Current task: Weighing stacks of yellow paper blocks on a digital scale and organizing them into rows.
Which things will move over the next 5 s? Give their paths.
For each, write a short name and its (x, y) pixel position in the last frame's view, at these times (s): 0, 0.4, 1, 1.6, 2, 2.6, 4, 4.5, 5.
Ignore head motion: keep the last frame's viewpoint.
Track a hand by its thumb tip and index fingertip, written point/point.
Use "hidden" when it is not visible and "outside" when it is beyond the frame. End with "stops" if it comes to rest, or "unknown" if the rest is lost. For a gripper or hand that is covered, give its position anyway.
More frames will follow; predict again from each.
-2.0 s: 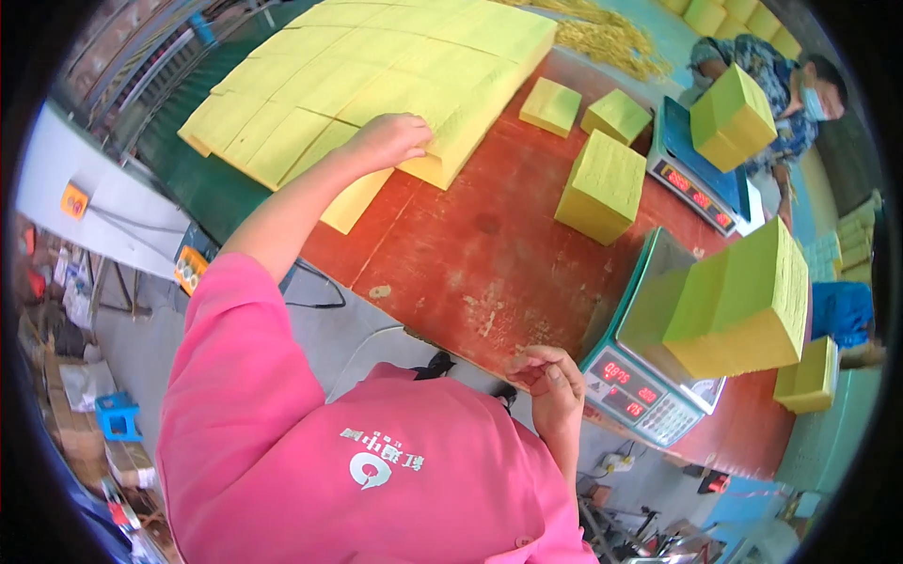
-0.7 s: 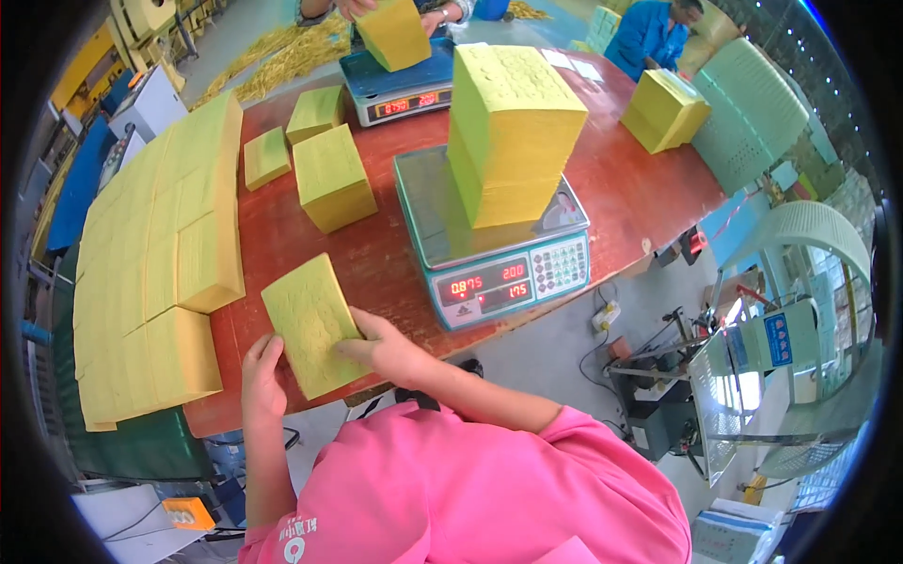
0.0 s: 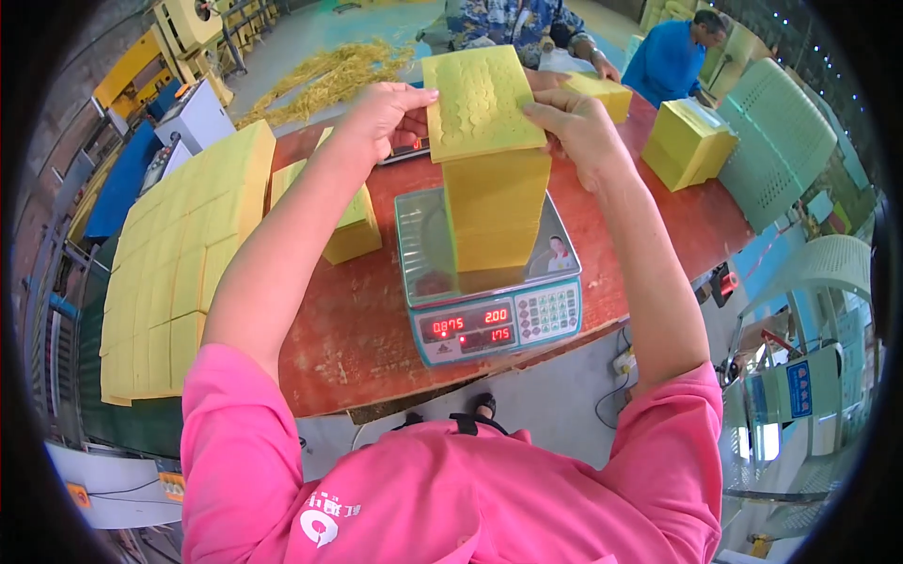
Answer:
tall yellow paper stack: (497, 204) (497, 204) (497, 204) (497, 204) (497, 204) (496, 198) (632, 166) (657, 151) (660, 148)
thin yellow paper sheaf: (481, 102) (491, 115) (488, 123) hidden hidden hidden hidden hidden hidden
left hand: (438, 92)/(432, 102) (447, 104)/(436, 113) (446, 114)/(435, 124) (333, 160)/(345, 163) (336, 173)/(342, 174) (432, 84)/(442, 108) (617, 144)/(614, 157) (661, 131)/(654, 145) (677, 183)/(651, 172)
right hand: (525, 108)/(518, 107) (533, 119)/(531, 107) (534, 132)/(540, 116) (578, 150)/(563, 141) (554, 158)/(542, 154) (534, 149)/(517, 149) (657, 212)/(640, 214) (675, 188)/(661, 190) (668, 218)/(665, 207)

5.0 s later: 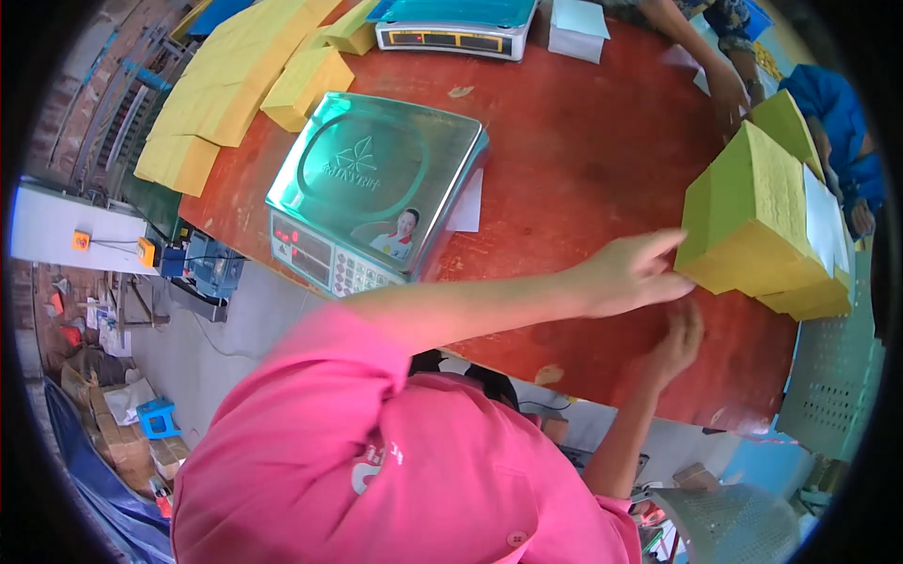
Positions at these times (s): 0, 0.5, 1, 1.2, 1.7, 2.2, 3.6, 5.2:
white paper slip: (467, 202) (467, 202) (467, 202) (467, 202) (467, 202) (477, 185) (764, 172) (811, 229)
yellow paper block: hidden (229, 120) (229, 120) (229, 120) (229, 120) (229, 120) (229, 120) (248, 122)
left hand: (692, 287)/(685, 236) (391, 309)/(419, 299) (422, 314)/(439, 293) (434, 332)/(450, 311) (479, 269)/(489, 239) (480, 212)/(478, 207) (479, 185)/(496, 173) (248, 113)/(245, 98)
right hand: (678, 315)/(692, 298) (480, 286)/(496, 249) (465, 249)/(474, 216) (458, 233)/(461, 205) (503, 217)/(514, 183) (502, 191)/(490, 174) (794, 184)/(802, 159) (241, 223)/(242, 220)

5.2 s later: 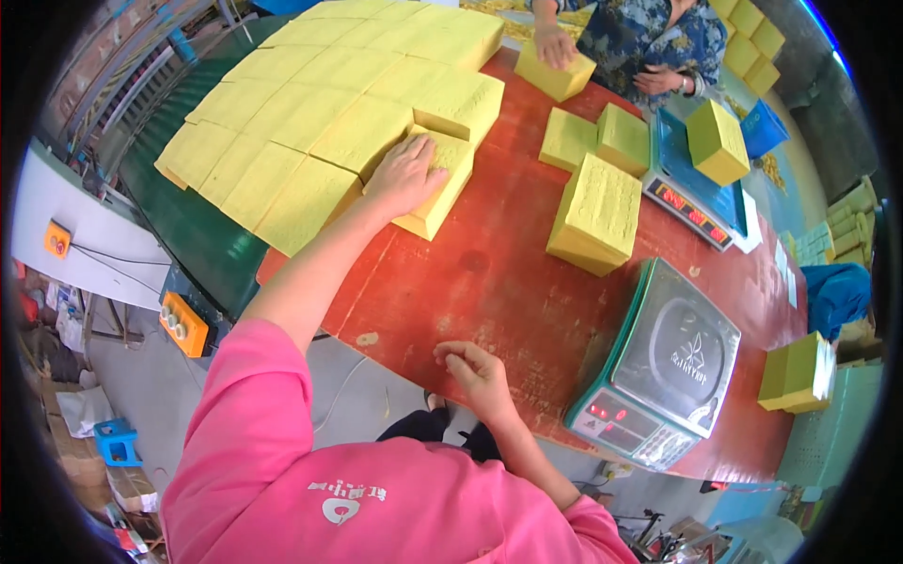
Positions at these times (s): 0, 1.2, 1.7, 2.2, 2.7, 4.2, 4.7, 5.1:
yellow paper block: (427, 183) (719, 355) (706, 352) (706, 352) (706, 352) (706, 352) (706, 352) (695, 370)
yellow paper block: (463, 102) (463, 102) (462, 116) (468, 253) (415, 373) (751, 334) (740, 327) (754, 329)
left hand: (440, 173)/(428, 143) (684, 345)/(698, 354) (490, 94)/(455, 62) (470, 300)/(517, 261) (381, 380)/(376, 354) (781, 295)/(758, 298) (716, 267)/(704, 270) (728, 317)/(733, 298)
right hand: (450, 360)/(442, 353) (722, 395)/(751, 362) (622, 362)/(649, 316) (498, 227)/(512, 190) (440, 376)/(465, 327) (786, 349)/(768, 326) (765, 366)/(754, 338) (735, 372)/(732, 357)

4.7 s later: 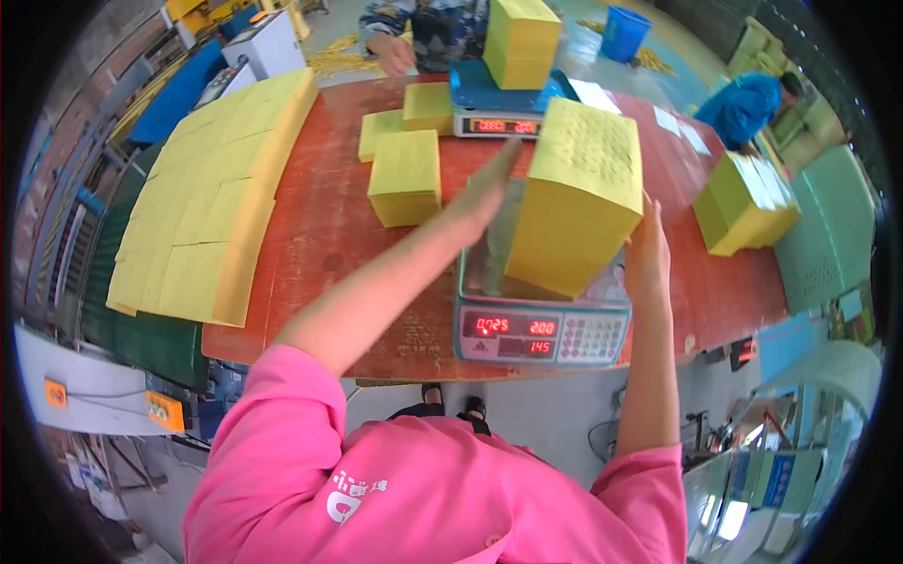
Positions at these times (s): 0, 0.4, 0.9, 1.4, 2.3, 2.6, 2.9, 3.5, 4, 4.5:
yellow paper block: (556, 259) (573, 250) (555, 247) stops
thin yellow paper sheaf: hidden hidden hidden (390, 133) (388, 125) (395, 129) (388, 121) (352, 161) (365, 332) (541, 157)
left hand: (508, 147)/(524, 160) (540, 178)/(555, 163) (341, 169)/(346, 172) (375, 170)/(372, 167) (376, 147)/(382, 140) (381, 148)/(380, 153) (378, 138)/(374, 136) (328, 173)/(326, 172) (339, 371)/(317, 349) (451, 151)/(456, 165)
right hand: (644, 202)/(624, 188) (633, 233)/(629, 223) (597, 334)/(573, 349) (563, 326)/(537, 338) (525, 381)/(506, 383) (526, 379)/(509, 384) (524, 362)/(507, 368) (484, 328)/(461, 334) (387, 331)/(383, 326) (597, 170)/(587, 149)

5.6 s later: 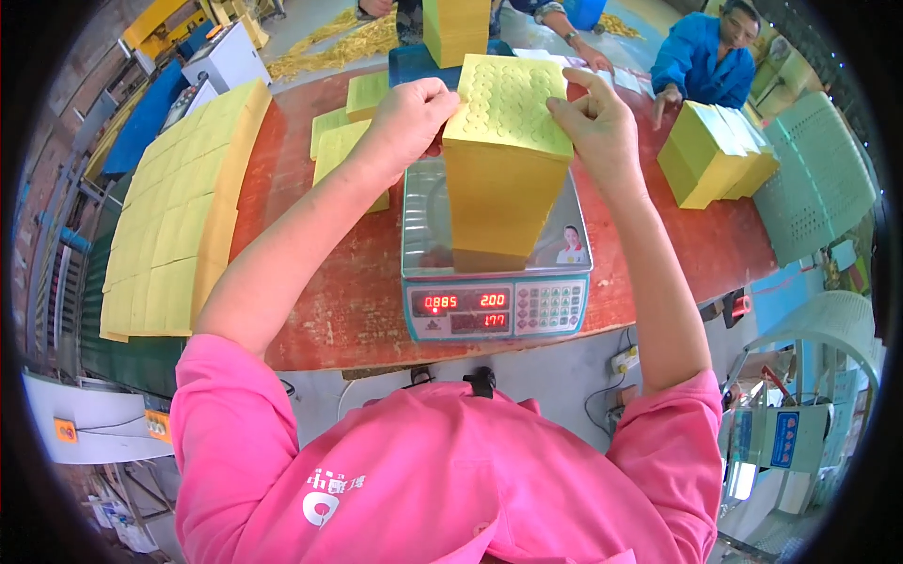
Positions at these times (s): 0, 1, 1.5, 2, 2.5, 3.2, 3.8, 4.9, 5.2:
thin yellow paper sheaf: hidden hidden hidden (325, 130) (325, 130) (329, 130) (329, 131) (310, 296) (331, 288)
left hand: (461, 94)/(450, 118) (286, 266)/(311, 282) (302, 273)/(331, 285) (275, 194)/(279, 197) (338, 158)/(337, 147) (337, 156)/(332, 151) (336, 156)/(332, 154) (312, 349)/(307, 328) (304, 325)/(312, 317)
right hand: (551, 107)/(565, 80) (604, 243)/(597, 227) (595, 232)/(584, 217) (389, 349)/(375, 347) (338, 318)/(333, 315) (334, 316)/(333, 312) (341, 314)/(337, 311) (340, 322)/(336, 310) (374, 322)/(367, 303)

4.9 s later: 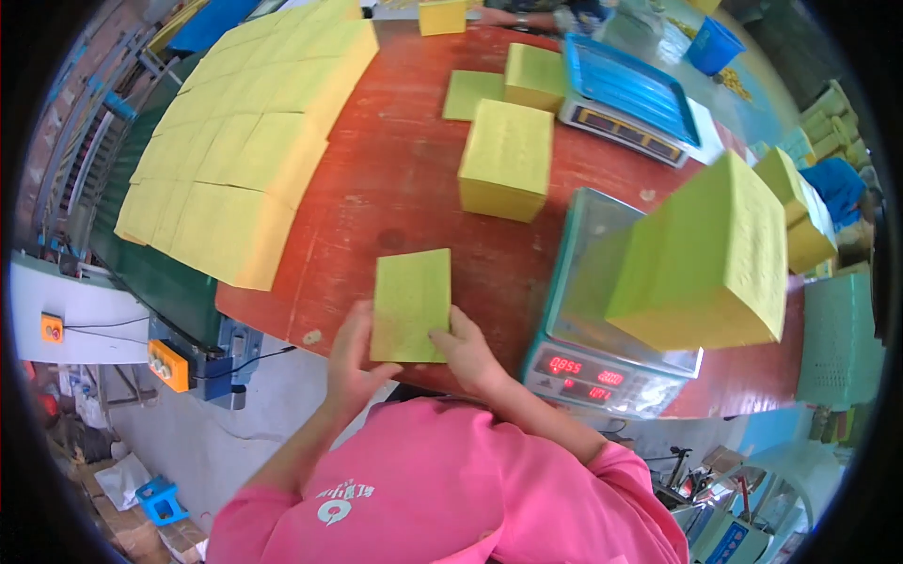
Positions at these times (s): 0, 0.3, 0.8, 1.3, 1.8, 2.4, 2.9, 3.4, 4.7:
thin yellow paper sheaf: (412, 305) (491, 351) (764, 206) (753, 233) (753, 239) hidden hidden hidden hidden
left hand: (389, 357)/(392, 335) (415, 359)/(422, 345) (737, 157)/(716, 165) (728, 194)/(705, 207) (717, 194)/(695, 207) (476, 270)/(477, 280) (507, 286)/(510, 290) (517, 230)/(519, 239) (466, 117)/(463, 117)
right hand: (429, 332)/(423, 311) (514, 389)/(510, 363) (795, 254)/(798, 208) (774, 267)/(778, 228) (771, 281)/(775, 255) (738, 353)/(741, 330) (729, 357)/(730, 336) (727, 343)/(728, 321) (509, 328)/(502, 301)

